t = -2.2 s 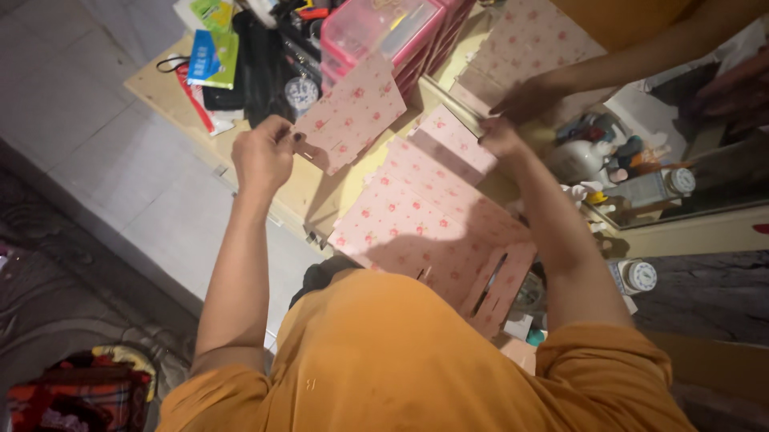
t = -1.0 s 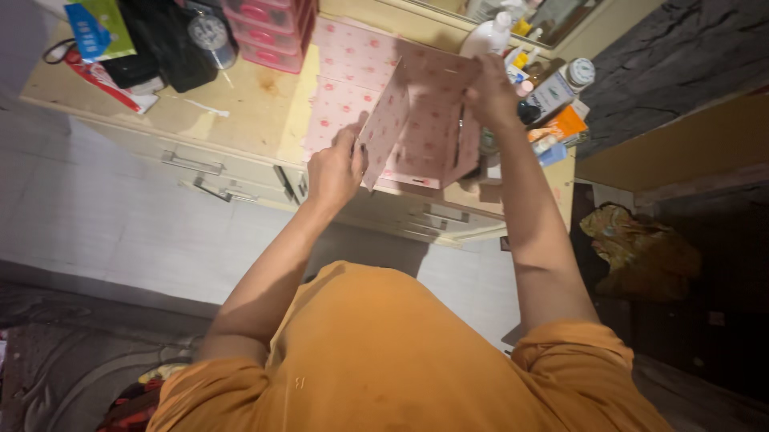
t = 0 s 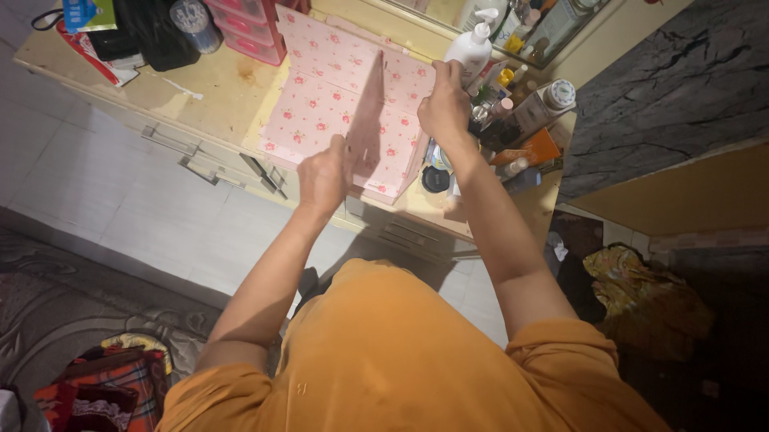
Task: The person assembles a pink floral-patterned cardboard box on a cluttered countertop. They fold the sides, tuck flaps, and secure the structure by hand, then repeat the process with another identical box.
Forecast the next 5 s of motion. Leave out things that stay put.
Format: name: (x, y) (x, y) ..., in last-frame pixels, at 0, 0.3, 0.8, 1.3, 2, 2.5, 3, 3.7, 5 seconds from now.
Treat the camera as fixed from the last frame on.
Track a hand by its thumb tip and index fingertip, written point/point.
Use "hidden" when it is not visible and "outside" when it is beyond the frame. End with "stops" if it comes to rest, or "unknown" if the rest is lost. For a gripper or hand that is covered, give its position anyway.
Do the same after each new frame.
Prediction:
pink floral cardboard box body: (348, 108) (349, 109) (348, 105) (344, 106) (339, 108) (337, 96) (277, 87) (281, 80) (275, 94)
pink floral divider panel: (367, 116) (371, 117) (376, 116) (376, 119) (374, 115) (349, 110) (309, 102) (296, 90) (293, 101)
left hand: (347, 150)/(342, 149) (350, 153)/(348, 146) (353, 152)/(354, 146) (351, 155)/(351, 146) (358, 153)/(344, 125) (323, 35)/(329, 18) (262, 38)/(259, 17) (244, 10)/(242, 1) (267, 25)/(266, 23)
right hand: (431, 97)/(435, 62) (430, 100)/(437, 64) (428, 77)/(421, 59) (404, 69)/(402, 49) (376, 56)/(387, 55) (413, 59)/(415, 59) (356, 42)/(355, 38) outside (302, 26)/(294, 34)

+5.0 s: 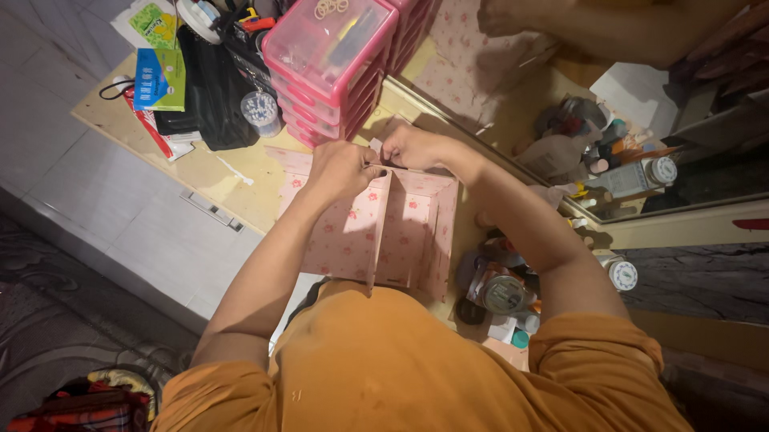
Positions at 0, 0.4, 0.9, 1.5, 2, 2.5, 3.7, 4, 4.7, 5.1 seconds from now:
pink floral cardboard box body: (370, 228) (370, 226) (372, 227) (372, 217) (376, 217) (369, 231) (376, 234) (373, 233) (366, 288) (360, 303)
pink floral divider panel: (381, 232) (382, 230) (382, 232) (378, 231) (378, 233) (378, 242) (377, 242) (378, 238) (368, 304) (362, 318)
left hand: (380, 170)/(378, 166) (381, 170)/(377, 166) (383, 169)/(377, 167) (364, 171)/(377, 161) (355, 145)/(368, 143) (359, 149)/(370, 153) (372, 161)/(378, 161) (355, 186)/(374, 182) (345, 244)/(364, 238) (331, 263)/(353, 251)
right hand: (396, 159)/(386, 163) (399, 163)/(390, 163) (417, 158)/(396, 162) (387, 113)/(379, 113) (387, 116)/(382, 115) (349, 25)/(346, 23) (393, 187)/(383, 189) (395, 175)/(386, 172) (376, 175)/(366, 174) (329, 169)/(317, 167)

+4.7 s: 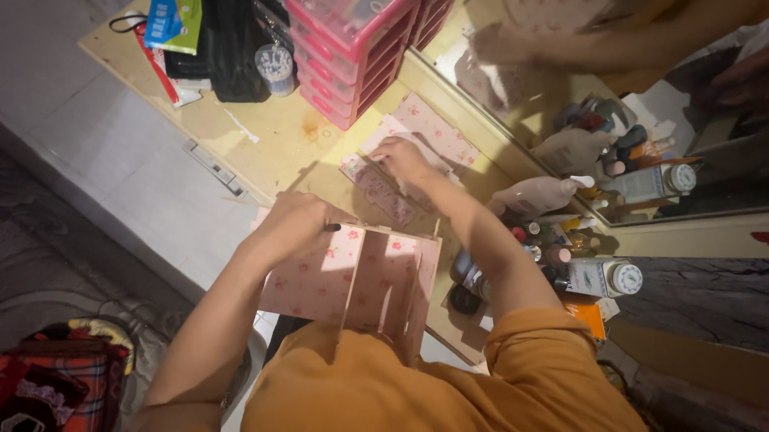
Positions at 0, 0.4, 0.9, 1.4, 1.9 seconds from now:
pink floral cardboard box body: (348, 276) (339, 291) (332, 267) (362, 245) (368, 238)
pink floral divider panel: (350, 292) (339, 305) (339, 299) (362, 291) (369, 277)
left hand: (334, 227)/(356, 224) (315, 245)/(341, 236) (316, 247)/(343, 232) (345, 240)/(372, 226) (339, 221)/(372, 207)
right hand: (382, 158)/(372, 156) (335, 144)/(323, 139) (344, 156)/(343, 153) (397, 206)/(389, 202) (397, 205)/(388, 198)

